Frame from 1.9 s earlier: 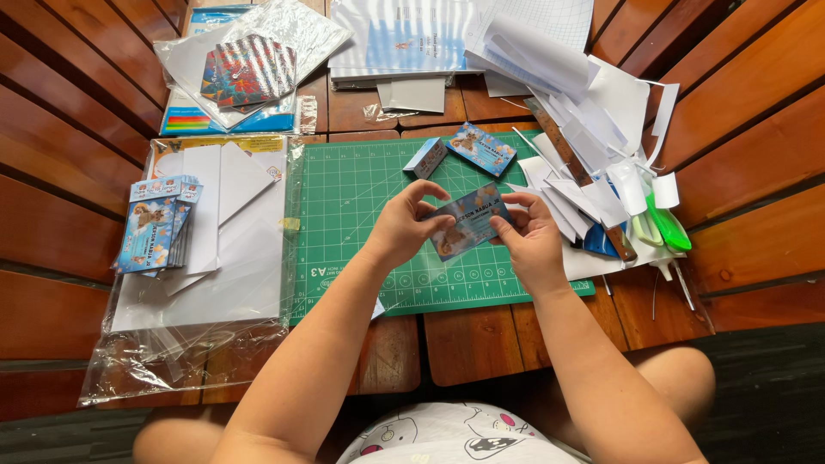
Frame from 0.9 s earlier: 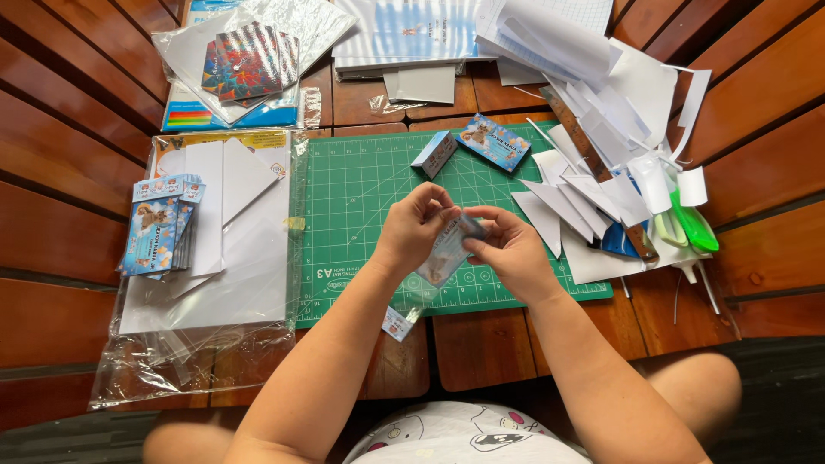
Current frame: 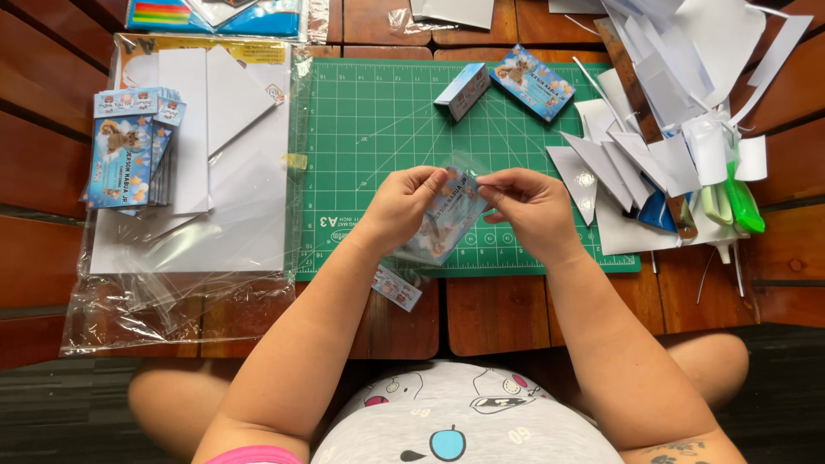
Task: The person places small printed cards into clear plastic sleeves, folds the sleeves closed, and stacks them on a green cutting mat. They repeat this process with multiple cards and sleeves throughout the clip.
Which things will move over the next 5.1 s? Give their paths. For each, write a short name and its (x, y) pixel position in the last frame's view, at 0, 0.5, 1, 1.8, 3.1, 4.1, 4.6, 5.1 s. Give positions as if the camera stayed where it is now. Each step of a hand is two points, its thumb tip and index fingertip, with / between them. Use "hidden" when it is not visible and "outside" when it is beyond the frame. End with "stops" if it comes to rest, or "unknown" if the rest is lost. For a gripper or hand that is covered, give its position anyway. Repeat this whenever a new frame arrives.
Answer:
blue printed card with black back: (446, 217) (451, 222) (446, 229) (465, 212) (460, 220) (458, 210) (446, 170) (447, 172)
clear plastic sleeve with blue header: (432, 233) (440, 237) (438, 240) (457, 224) (455, 229) (455, 213) (444, 167) (446, 173)
left hand: (448, 168)/(456, 191) (447, 175)/(463, 188) (448, 172)/(469, 177) (472, 246)/(471, 214) (471, 234)/(467, 211) (470, 209)/(469, 199) (424, 177)/(455, 179) (450, 230)/(463, 196)
right hand: (477, 188)/(481, 182) (484, 184)/(487, 183) (477, 209)/(479, 193) (492, 189)/(498, 173) (481, 198)/(485, 182) (489, 176)/(494, 111) (475, 209)/(472, 214) (466, 253)/(457, 238)

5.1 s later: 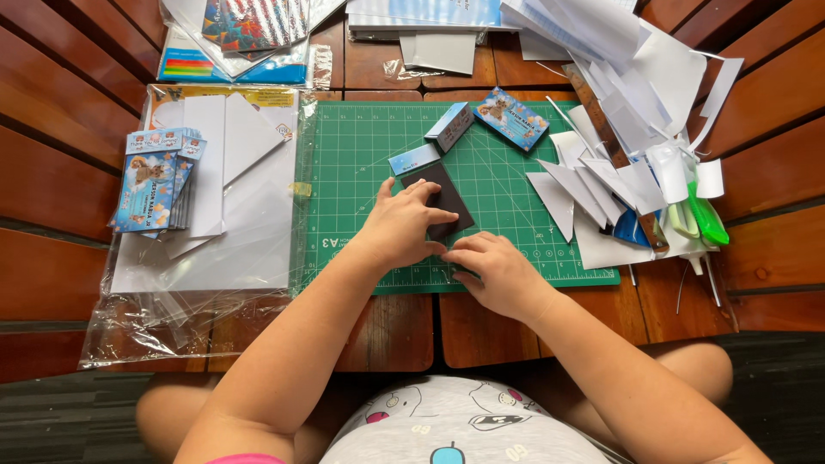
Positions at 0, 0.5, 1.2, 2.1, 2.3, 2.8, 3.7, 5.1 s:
left hand: (442, 253)/(453, 222) (439, 261)/(452, 222) (438, 262)/(451, 222) (437, 261)/(446, 225) (448, 274)/(453, 253) (449, 254)/(443, 247) (438, 226)/(427, 224) (433, 225)/(427, 219)
right hand: (457, 274)/(448, 260) (451, 277)/(447, 274) (454, 272)/(455, 274) (720, 175)/(717, 146) (763, 161)/(762, 131) (506, 254)/(482, 227) (463, 220)/(465, 215) (466, 214)/(463, 210)

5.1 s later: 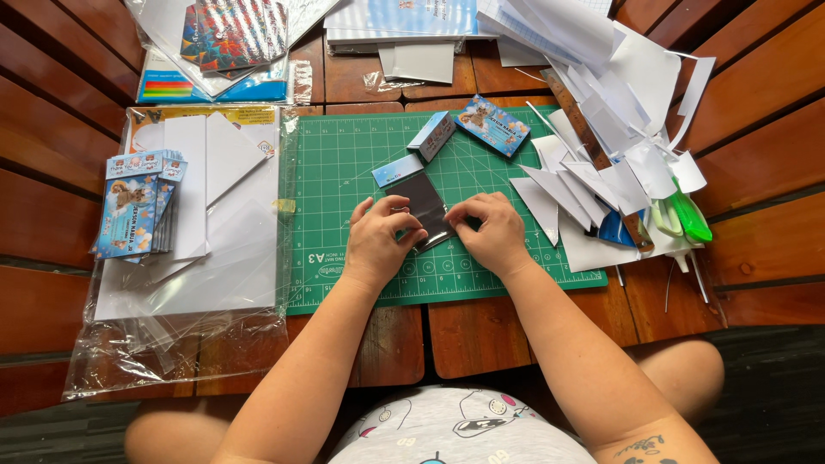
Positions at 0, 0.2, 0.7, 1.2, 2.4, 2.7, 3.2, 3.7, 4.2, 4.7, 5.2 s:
blue printed card with black back: (418, 209) (418, 209) (417, 206) (421, 210) (419, 205) (419, 205) (421, 205) (423, 213) (416, 227) stops
clear plastic sleeve with blue header: (414, 202) (414, 203) (413, 198) (418, 202) (415, 197) (415, 198) (417, 199) (419, 206) (415, 220) stops
left hand: (421, 234)/(415, 229) (424, 233)/(419, 228) (424, 234)/(422, 224) (423, 234)/(407, 212) (426, 237)/(430, 197) (428, 237)/(429, 198) (423, 247)/(421, 201) (421, 268)/(416, 237) (410, 279)/(405, 261) (404, 261)/(388, 258) (401, 255)/(388, 258)
right hand: (453, 222)/(450, 219) (455, 222)/(447, 220) (435, 240)/(428, 220) (467, 222)/(465, 198) (444, 204)/(446, 206) (441, 204)/(446, 208) (445, 232)/(444, 233) (467, 245)/(453, 210) (444, 263)/(440, 265) (442, 255)/(443, 251) (442, 250)/(449, 249)

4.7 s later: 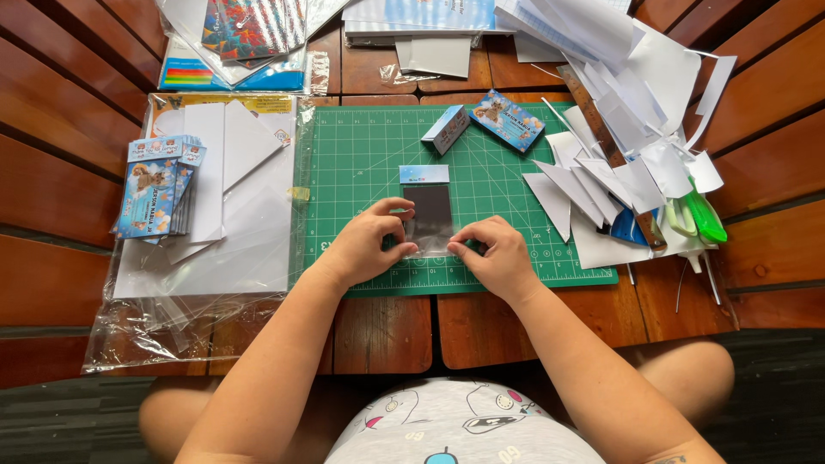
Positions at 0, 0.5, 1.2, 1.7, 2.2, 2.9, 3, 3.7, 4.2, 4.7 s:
blue printed card with black back: (428, 218) (428, 216) (427, 217) (427, 217) (427, 218) (428, 219) (428, 219) (402, 182) hidden hidden
clear plastic sleeve with blue header: (427, 210) (427, 210) (426, 209) (427, 210) (427, 210) (428, 211) (428, 211) (398, 175) (168, 154) (173, 157)
left hand: (415, 250)/(399, 248) (412, 245)/(399, 247) (412, 247)/(399, 227) (410, 247)/(419, 244) (412, 244)/(394, 215) (386, 216)/(389, 168) (416, 200)/(394, 150) (381, 161)/(376, 150) (128, 139)/(91, 106) (202, 151)/(153, 147)
right hand: (453, 246)/(454, 242) (453, 241)/(459, 241) (452, 240)/(459, 240) (451, 240)/(447, 236) (457, 244)/(456, 223) (446, 263)/(460, 222) (454, 258)/(461, 223) (458, 256)/(461, 229) stops

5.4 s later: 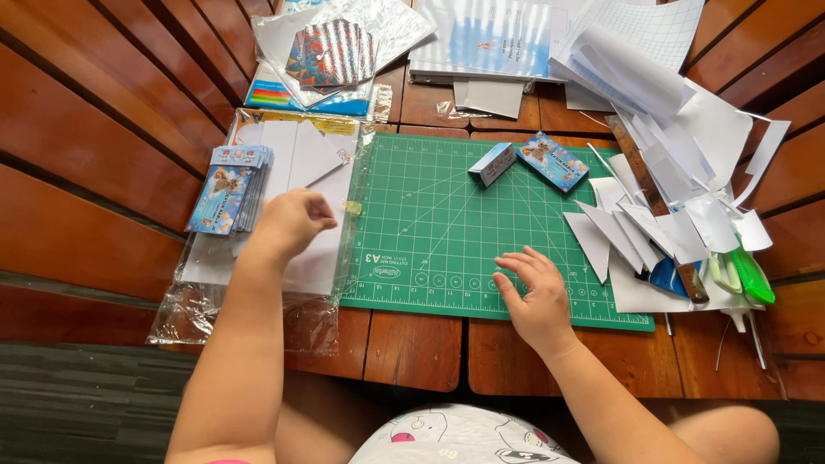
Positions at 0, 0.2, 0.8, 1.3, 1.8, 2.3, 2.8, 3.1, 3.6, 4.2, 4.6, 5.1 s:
plain clear plastic sleeve: hidden hidden (474, 244) (478, 243) (456, 232) (465, 223) (469, 221) stops
left hand: (337, 228)/(329, 223) (421, 251)/(413, 253) (414, 234)/(405, 223) (418, 229)/(404, 226) (482, 258)/(483, 230) (488, 246)/(489, 220) (493, 244)/(495, 219) (493, 245)/(496, 220) (494, 244)/(496, 218) (493, 243)/(495, 217) (491, 232)/(486, 204) (478, 227)/(477, 208)
right hand: (497, 276)/(496, 262) (438, 292)/(460, 224) (534, 247)/(544, 246) (538, 235)/(546, 233) (514, 224)/(523, 209) (540, 232)/(549, 211) (535, 234)/(543, 212) (535, 234)/(538, 215) (529, 234)/(532, 224) (529, 234)/(531, 224) (534, 198)/(542, 186) (474, 173)/(494, 136)

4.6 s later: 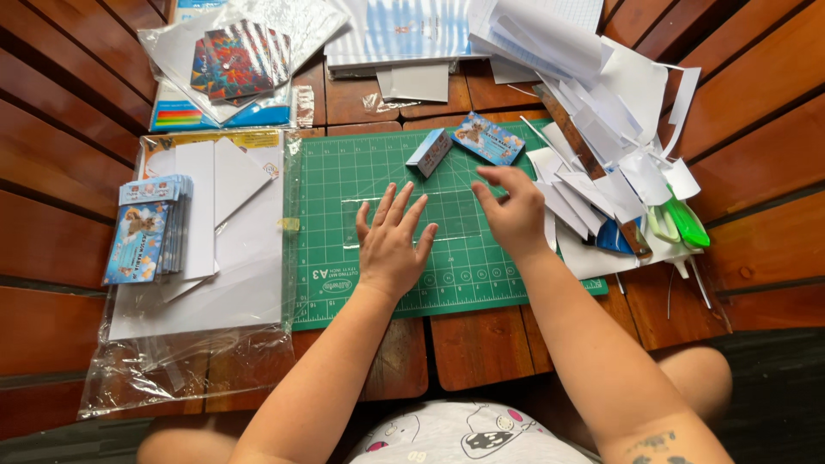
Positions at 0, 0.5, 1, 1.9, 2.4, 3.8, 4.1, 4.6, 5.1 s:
small printed label strip: hidden hidden (435, 142) (455, 296) (464, 320) (469, 330) (469, 329) (472, 332) (456, 281)
left hand: (435, 226)/(425, 198) (421, 223)/(417, 204) (429, 221)/(406, 192) (447, 269)/(449, 267) (457, 295)/(459, 294) (460, 309)/(461, 303) (462, 308)/(461, 302) (460, 313)/(463, 308) (445, 262)/(447, 261)
right hand: (472, 183)/(478, 170) (410, 167)/(425, 124) (428, 150)/(437, 131) (456, 267)/(458, 267) (461, 301)/(470, 289) (460, 313)/(469, 298) (462, 312)/(470, 298) (465, 317)/(471, 301) (450, 266)/(463, 258)

